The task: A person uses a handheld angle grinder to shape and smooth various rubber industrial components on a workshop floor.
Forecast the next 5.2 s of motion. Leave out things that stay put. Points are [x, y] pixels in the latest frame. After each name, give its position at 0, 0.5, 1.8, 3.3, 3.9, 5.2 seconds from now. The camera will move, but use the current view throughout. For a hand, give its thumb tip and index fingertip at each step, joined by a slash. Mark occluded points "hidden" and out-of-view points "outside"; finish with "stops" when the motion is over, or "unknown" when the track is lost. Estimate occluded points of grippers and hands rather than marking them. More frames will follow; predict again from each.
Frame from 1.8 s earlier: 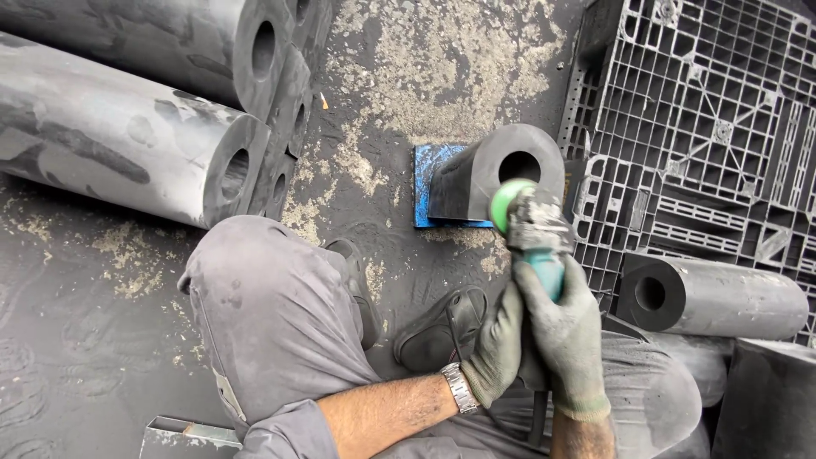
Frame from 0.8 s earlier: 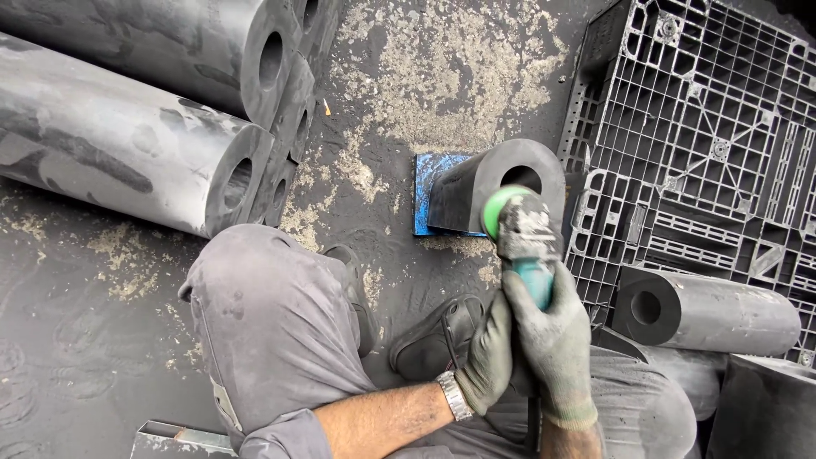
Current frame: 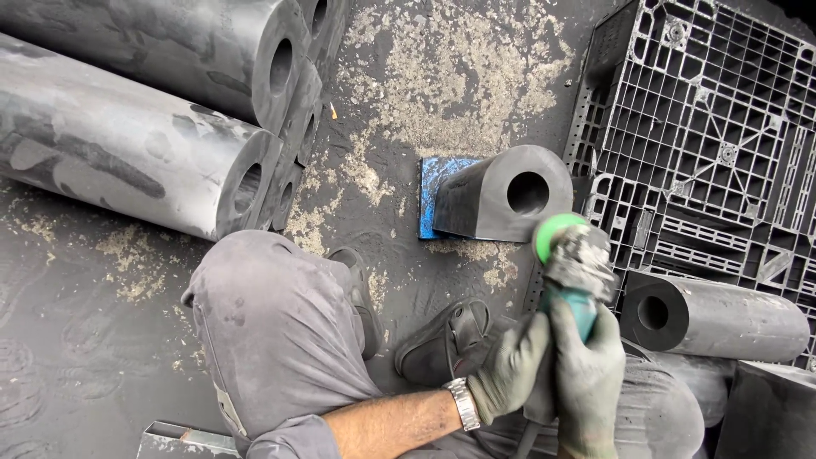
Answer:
teal angle grinder with green disc: [570, 302] [560, 305] [550, 284] [606, 312] [583, 331] [531, 311]
left hand: [534, 331]/[538, 318] [529, 335]/[538, 322] [517, 316]/[527, 303] [577, 322]/[565, 316] [507, 184]/[498, 134] [519, 155]/[513, 150]
right hand: [560, 302]/[572, 297] [547, 301]/[550, 298] [530, 282]/[537, 280] [613, 299]/[596, 290] [569, 334]/[572, 324] [512, 325]/[529, 306]

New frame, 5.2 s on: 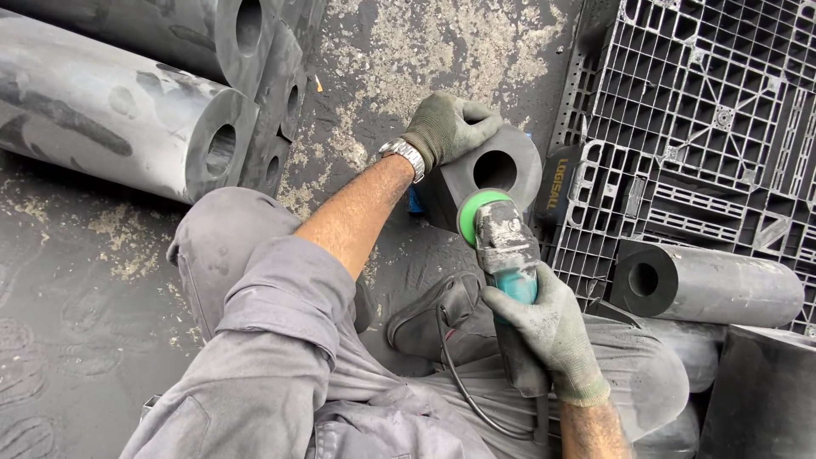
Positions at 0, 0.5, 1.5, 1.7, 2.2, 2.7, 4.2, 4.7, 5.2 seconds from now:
teal angle grinder with green disc: [513, 279] [519, 264] [541, 263] [551, 263] [574, 282] [562, 288] [496, 277] stops
left hand: [499, 125]/[494, 122] [499, 123]/[492, 118] [500, 120]/[491, 116] [500, 120]/[493, 118] [489, 112]/[479, 114] [482, 164]/[491, 126] [506, 144]/[507, 125] [505, 138]/[509, 125] [505, 137]/[509, 125]
right hand: [493, 293]/[512, 276] [496, 278]/[516, 262] [515, 272]/[530, 259] [525, 273]/[541, 262] [553, 287]/[565, 277] [540, 295]/[555, 285] [475, 293]/[496, 276] stops

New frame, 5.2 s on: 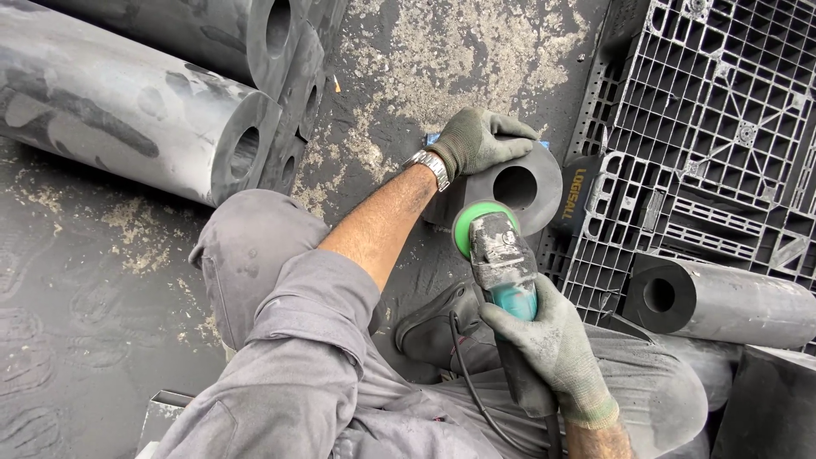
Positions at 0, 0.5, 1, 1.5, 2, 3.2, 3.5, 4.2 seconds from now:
teal angle grinder with green disc: [510, 293] [522, 288] [543, 283] [614, 300] [567, 298] [542, 303] [551, 303] [562, 307]
left hand: [529, 151]/[532, 139] [526, 150]/[531, 139] [528, 148]/[530, 141] [503, 181]/[456, 119] [498, 182]/[523, 112] [502, 178]/[523, 110] stops
right hand: [492, 312]/[512, 292] [503, 301]/[519, 283] [524, 296]/[538, 283] [599, 301]/[601, 292] [544, 304]/[557, 293] [522, 317]/[536, 298] [528, 315]/[542, 298] [537, 315]/[549, 300]

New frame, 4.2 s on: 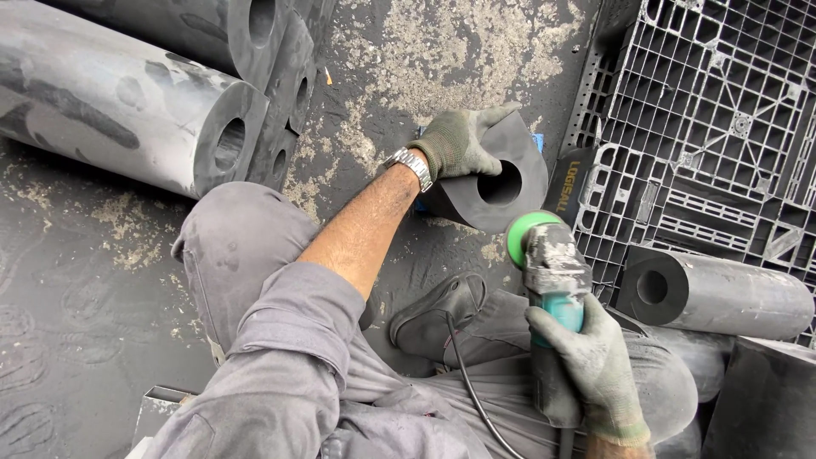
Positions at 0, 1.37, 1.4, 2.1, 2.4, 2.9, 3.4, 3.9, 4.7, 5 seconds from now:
teal angle grinder with green disc: [556, 305] [523, 266] [529, 269] [567, 312] [554, 306] [509, 299] [524, 305] [535, 308] [519, 281] [551, 286]
left hand: [498, 175]/[515, 102] [502, 122]/[512, 106] [502, 122]/[511, 106] [477, 168]/[480, 122] [490, 171]/[519, 134] [506, 170]/[519, 137] [523, 153]/[520, 139] [524, 151]/[520, 138] [528, 149]/[516, 141] [527, 146]/[513, 142]
right hand: [530, 313]/[543, 297] [498, 280]/[515, 265] [507, 283]/[522, 270] [555, 313]/[556, 303] [534, 314]/[541, 301] [489, 313]/[502, 293] [502, 317]/[514, 300] [512, 316]/[522, 300] [501, 295]/[514, 279] [527, 292]/[536, 279]

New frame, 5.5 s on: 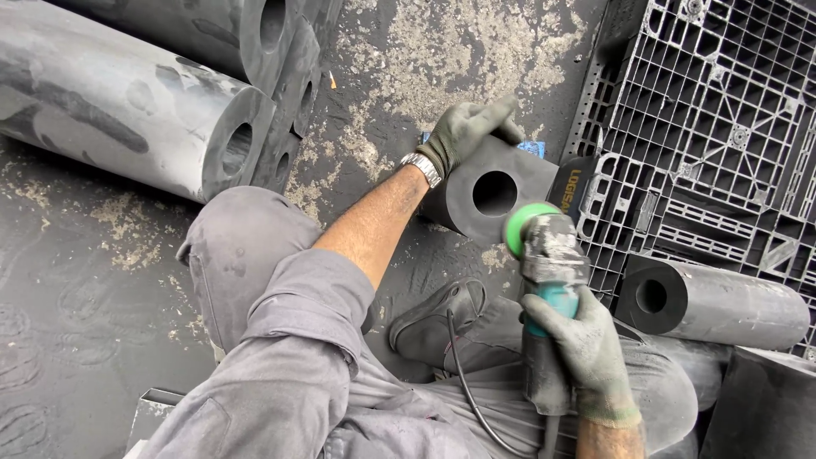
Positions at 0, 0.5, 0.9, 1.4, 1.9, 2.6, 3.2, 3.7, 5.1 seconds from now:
teal angle grinder with green disc: [552, 295] [577, 309] [564, 316] [569, 315] [572, 317] [525, 318] [527, 312] [535, 296] [565, 287]
left hand: [510, 104]/[512, 135] [499, 108]/[480, 122] [484, 178]/[485, 112] [488, 188]/[531, 129] [488, 186]/[530, 129] [485, 184]/[534, 132] [505, 190]/[532, 134] [514, 149]/[528, 137] [511, 149]/[523, 139]
right hand: [529, 300]/[536, 288] [558, 308]/[562, 297] [543, 320]/[550, 307] [544, 317]/[550, 304] [548, 320]/[555, 309] [509, 333]/[518, 311] [507, 324]/[518, 305] [515, 309]/[526, 294] [547, 293]/[552, 284]

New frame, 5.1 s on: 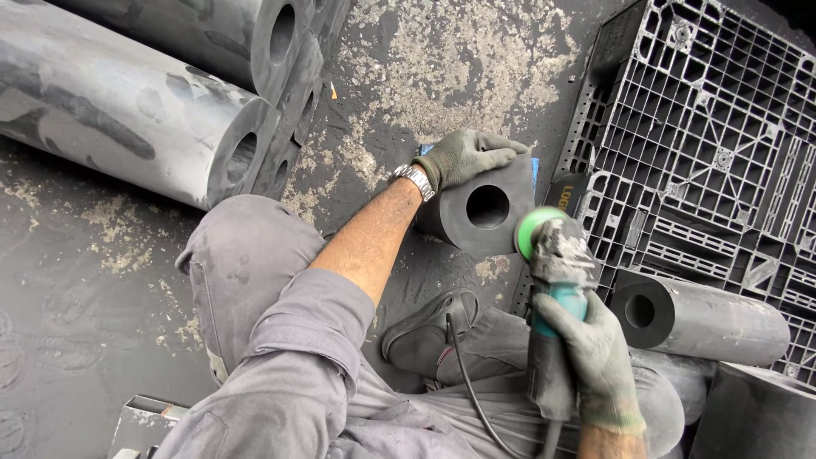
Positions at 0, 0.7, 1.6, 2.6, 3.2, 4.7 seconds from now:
teal angle grinder with green disc: [560, 296] [553, 284] [558, 326] [552, 316] [559, 315] [560, 252]
left hand: [510, 161]/[522, 152] [512, 155]/[519, 151] [514, 155]/[519, 151] [514, 156]/[519, 151] [510, 141]/[513, 151] [441, 102]/[467, 122]
right hand: [543, 301]/[547, 292] [541, 289]/[543, 282] [548, 325]/[546, 320] [538, 313]/[539, 303] [547, 311]/[547, 307] [548, 254]/[547, 245]

